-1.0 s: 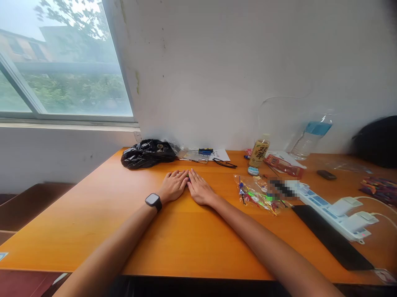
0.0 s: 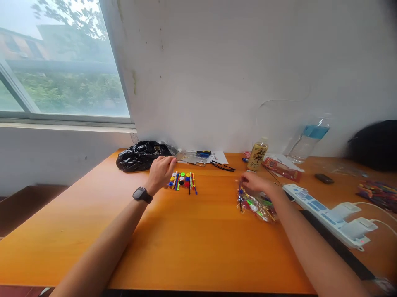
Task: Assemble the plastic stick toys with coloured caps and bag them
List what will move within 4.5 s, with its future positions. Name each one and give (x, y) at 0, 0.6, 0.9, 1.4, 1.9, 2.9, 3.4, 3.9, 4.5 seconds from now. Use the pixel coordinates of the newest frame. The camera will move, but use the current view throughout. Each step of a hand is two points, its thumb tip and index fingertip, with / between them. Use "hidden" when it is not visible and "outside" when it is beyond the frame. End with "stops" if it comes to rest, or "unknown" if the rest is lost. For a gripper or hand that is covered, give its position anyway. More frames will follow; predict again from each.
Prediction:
clear plastic toy bag: (247, 198) (211, 158) (207, 161) (210, 169) (213, 164) (191, 157) hidden hidden hidden
green plastic stick: hidden hidden (205, 168) (209, 171) (213, 174) (209, 181) (205, 155) (205, 163) (204, 170)
green plastic cap: hidden (216, 165) (207, 163) (211, 169) (214, 175) hidden hidden hidden hidden
blue plastic stick: hidden hidden hidden (218, 177) (222, 187) (222, 194) stops
left hand: (175, 160)/(178, 162) (201, 154)/(204, 147) (197, 161)/(196, 157) (209, 158)/(206, 154) (212, 158)/(214, 153) (194, 158)/(195, 156) (206, 159)/(206, 157) (204, 169)/(202, 168) (204, 175)/(201, 173)
right hand: (241, 181)/(244, 183) (221, 138)/(222, 140) (217, 148)/(221, 151) (224, 183)/(216, 175) (221, 180)/(215, 174) (212, 186)/(212, 181) (203, 157)/(206, 157) (200, 166)/(205, 168) (204, 173)/(205, 175)

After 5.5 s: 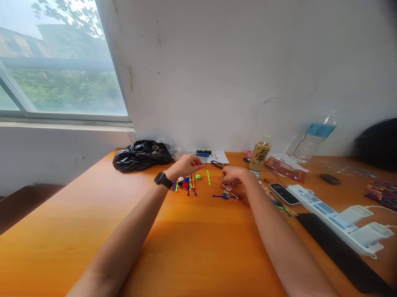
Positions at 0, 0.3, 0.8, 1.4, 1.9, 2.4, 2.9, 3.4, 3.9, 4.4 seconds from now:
white plastic stick: (230, 191) (229, 190) (210, 161) (206, 161) (207, 164) (207, 161) (215, 178) stops
white plastic cap: (228, 189) (228, 189) (209, 161) (204, 155) (205, 160) (204, 173) (203, 184) (202, 184) (200, 183) (198, 181)
yellow plastic stick: (223, 193) (223, 193) (223, 193) (223, 193) (223, 193) (223, 193) (223, 193) (225, 194) (228, 185) (209, 152)
yellow plastic cap: hidden hidden (224, 194) (224, 194) (224, 194) (224, 194) (224, 194) (226, 189) (228, 184) (207, 153)
left hand: (202, 166)/(201, 168) (201, 168)/(201, 169) (214, 169)/(213, 164) (207, 157)/(207, 154) (207, 163)/(209, 160) (208, 169)/(206, 168) (205, 190)/(204, 188) (206, 190)/(204, 187) (202, 182)/(205, 175) (211, 157)/(210, 153)
right hand: (225, 188)/(227, 184) (229, 195)/(230, 186) (208, 166)/(215, 164) (205, 156)/(205, 155) (207, 161)/(205, 160) (205, 167)/(205, 165) (211, 179)/(215, 176) (225, 200)/(225, 191) (232, 186)/(229, 183) (210, 155)/(212, 152)

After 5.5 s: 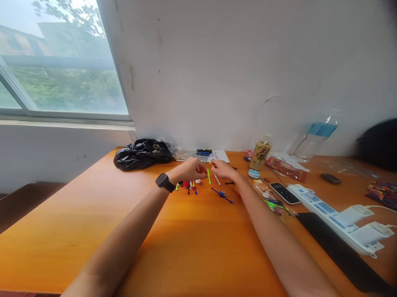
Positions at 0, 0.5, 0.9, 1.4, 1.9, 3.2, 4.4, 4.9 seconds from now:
yellow plastic stick: (208, 164) (211, 176) (216, 177) hidden hidden (217, 178) stops
yellow plastic cap: hidden (206, 189) (198, 188) (197, 186) stops
blue plastic stick: (222, 196) (222, 196) (222, 196) (220, 191) (214, 184) (210, 159) (209, 166) (211, 178)
blue plastic cap: (222, 194) (222, 194) (222, 194) (221, 191) (213, 184) (211, 157) hidden hidden
left hand: (207, 176)/(206, 178) (203, 193)/(202, 190) (196, 192)/(202, 187) (199, 186)/(200, 182) (202, 178)/(204, 174) (198, 179)/(200, 181) (209, 172)/(211, 169) (203, 176)/(206, 173)
right hand: (213, 169)/(213, 170) (208, 176)/(212, 173) (215, 177)/(214, 173) (224, 201)/(224, 191) (214, 190)/(216, 183) (209, 161)/(208, 157) (211, 170)/(214, 172) (229, 183)/(233, 180)

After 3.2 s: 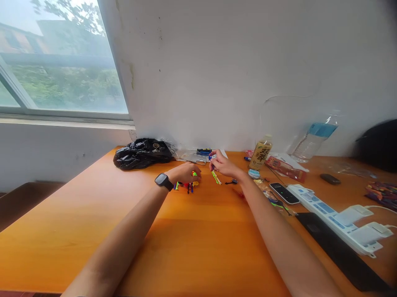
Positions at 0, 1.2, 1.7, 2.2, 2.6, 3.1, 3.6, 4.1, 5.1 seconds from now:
blue plastic stick: (211, 159) (210, 166) (212, 179) stops
blue plastic cap: (211, 157) hidden hidden (204, 175) stops
black plastic stick: (231, 182) (231, 182) (233, 182) (216, 154) (213, 151) (214, 158) (210, 161) (213, 177) (214, 180)
black plastic cap: (234, 181) hidden (236, 181) (216, 154) (213, 152) (212, 158) (209, 171) (207, 182) hidden
left hand: (198, 179)/(200, 181) (209, 172)/(211, 169) (203, 176)/(206, 173) (212, 156)/(217, 150) (211, 154)/(213, 151) (211, 162)/(215, 157) (207, 169)/(208, 167) (205, 185)/(202, 186) (206, 174)/(210, 170)
right hand: (210, 161)/(208, 157) (211, 170)/(214, 171) (228, 183)/(233, 180) (216, 150)/(211, 150) (210, 144)/(212, 151) (211, 161)/(213, 157) (206, 165)/(211, 163) (213, 177)/(214, 174) (239, 199)/(237, 191)

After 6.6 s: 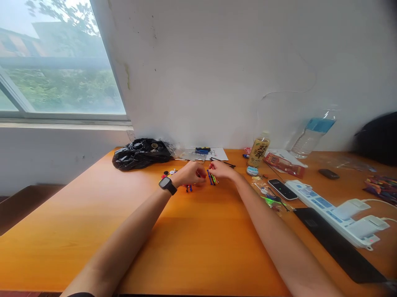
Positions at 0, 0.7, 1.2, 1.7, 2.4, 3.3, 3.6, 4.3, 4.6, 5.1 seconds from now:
clear plastic toy bag: (269, 197) (269, 197) (269, 197) (252, 188) (221, 172) (224, 171) (225, 162) (177, 142) (180, 151) (181, 152)
black plastic stick: hidden hidden hidden hidden hidden (215, 167) (219, 165) (222, 175) (222, 173) (211, 158)
black plastic cap: hidden hidden hidden hidden hidden (213, 167) (218, 165) (222, 175) (222, 176) (211, 158)
blue stick with attached cap: hidden hidden hidden hidden (226, 173) (227, 185) (232, 196) stops
green stick with attached cap: (269, 200) (269, 200) (269, 200) (251, 189) (217, 168) (226, 180) (232, 183) stops
left hand: (203, 180)/(206, 180) (204, 184)/(206, 174) (203, 181)/(205, 173) (183, 167)/(184, 169) (215, 190)/(213, 185) (222, 153)/(216, 159) (223, 155)/(222, 157) (182, 139)/(179, 133) (185, 153)/(182, 146) (205, 150)/(206, 149)
right hand: (209, 172)/(210, 172) (208, 179)/(207, 173) (203, 179)/(201, 171) unknown

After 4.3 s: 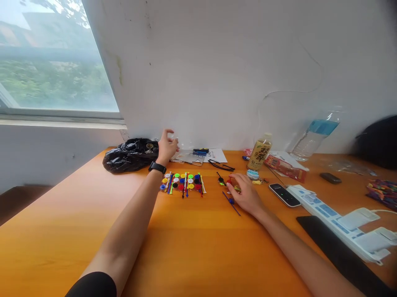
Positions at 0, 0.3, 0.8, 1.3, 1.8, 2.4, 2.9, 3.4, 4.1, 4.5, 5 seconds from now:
clear plastic toy bag: (173, 144) (176, 153) (177, 154) (179, 154) stops
black plastic stick: (221, 180) (221, 178) (209, 162) (209, 163) (218, 178) (216, 183) stops
black plastic cap: (221, 180) (220, 180) (209, 161) (209, 157) (206, 176) (206, 177) (206, 178) (206, 178) (206, 178) hidden hidden
red plastic stick: (231, 180) (231, 180) (231, 180) (231, 180) (230, 180) (230, 181) (213, 156) (213, 161) (212, 167) (218, 169) (218, 175)
left hand: (178, 141)/(175, 134) (182, 155)/(178, 148) (203, 154)/(204, 152) (210, 163)/(211, 162) (210, 178)/(210, 177) (208, 176)/(210, 171) (214, 159)/(217, 152) (213, 165)/(215, 163) (213, 172)/(210, 170) (211, 182)/(212, 180) (213, 192)/(215, 188)
right hand: (230, 183)/(228, 178) (220, 176)/(222, 176) (208, 161)/(209, 161) (208, 162)/(209, 160) (216, 179)/(216, 176) (231, 183)/(227, 177) (211, 154)/(212, 154) (211, 162)/(214, 160) (209, 169)/(211, 166) (215, 176)/(218, 173) (235, 189)/(237, 183)

